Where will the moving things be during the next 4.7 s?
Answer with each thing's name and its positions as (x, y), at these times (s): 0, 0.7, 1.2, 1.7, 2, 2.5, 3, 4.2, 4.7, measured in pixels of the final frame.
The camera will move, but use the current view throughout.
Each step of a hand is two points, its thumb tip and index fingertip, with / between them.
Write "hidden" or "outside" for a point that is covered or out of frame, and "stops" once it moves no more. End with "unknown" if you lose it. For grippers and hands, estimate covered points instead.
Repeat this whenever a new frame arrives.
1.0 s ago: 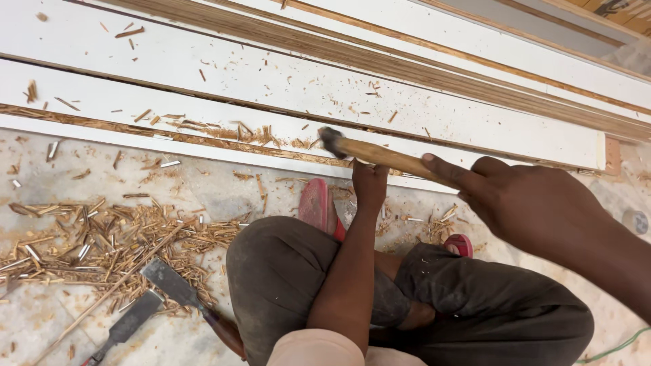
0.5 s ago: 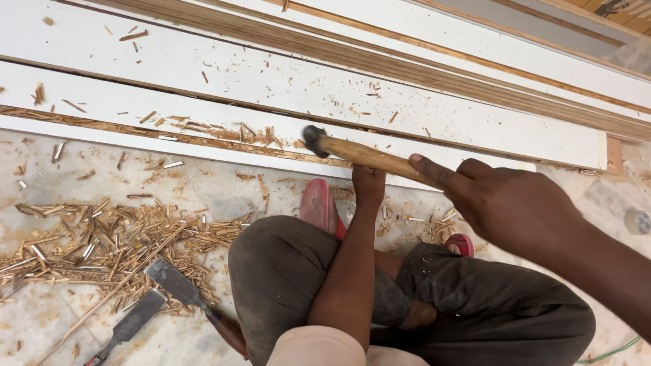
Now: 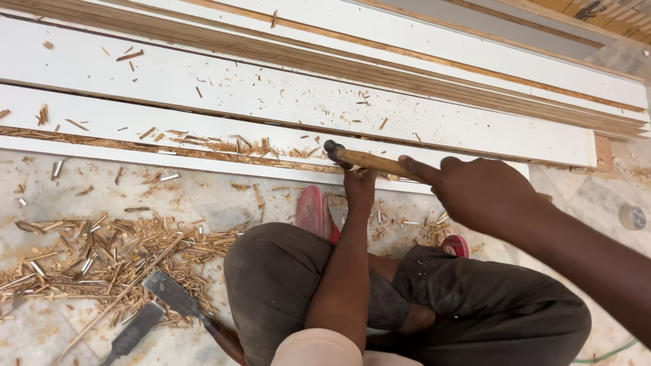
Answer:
ball-peen hammer with wooden handle: (392, 167) (449, 147) (458, 214) (454, 215) (562, 215) (502, 224) (446, 241) (485, 236) (468, 230)
chisel with green handle and cream cap: hidden (347, 160) (372, 148) (385, 157) (389, 158) (392, 159) (386, 162) (390, 161) (346, 161)
left hand: (371, 167)/(363, 160) (363, 157)/(354, 154) (378, 157)/(383, 151) (387, 166)/(390, 163) (387, 168)/(391, 158) (390, 171)/(397, 147) (380, 173)/(392, 149) (376, 162)/(389, 155) (347, 180)/(343, 158)
right hand: (447, 188)/(398, 159) (479, 201)/(487, 163) (443, 238)/(439, 229) (444, 241)/(437, 232) (501, 264)/(507, 250) (458, 261)/(467, 249) (433, 269)/(430, 256) (463, 255)/(462, 254) (457, 246)/(449, 248)

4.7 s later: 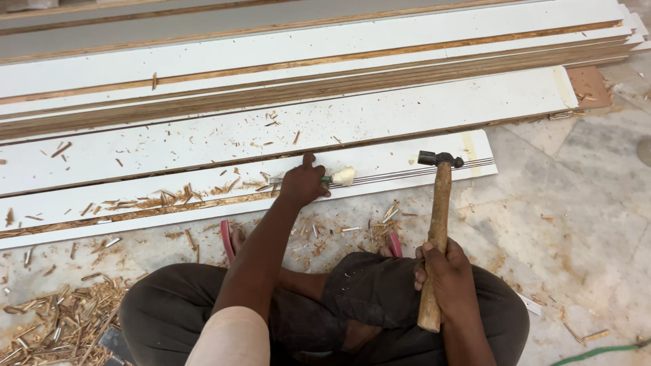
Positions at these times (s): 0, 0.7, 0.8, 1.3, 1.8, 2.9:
ball-peen hammer with wooden handle: (438, 224) (433, 220) (433, 220) (433, 221) (426, 206) (399, 218)
chisel with green handle and cream cap: (323, 180) (315, 185) (308, 186) (269, 188) (272, 195) (281, 167)
narrow white laminated board with chiseled groove: (181, 195) (182, 192) (173, 192) (140, 192) (71, 206) (98, 198)
left hand: (330, 198)/(321, 178) (320, 205)/(310, 180) (312, 207)/(302, 182) (276, 209)/(266, 186) (271, 192)/(267, 189) (291, 171)/(286, 153)
right hand: (428, 244)/(423, 247) (425, 238)/(422, 241) (426, 238)/(422, 241) (424, 238)/(421, 241) (407, 231)/(407, 223) (397, 231)/(392, 228)

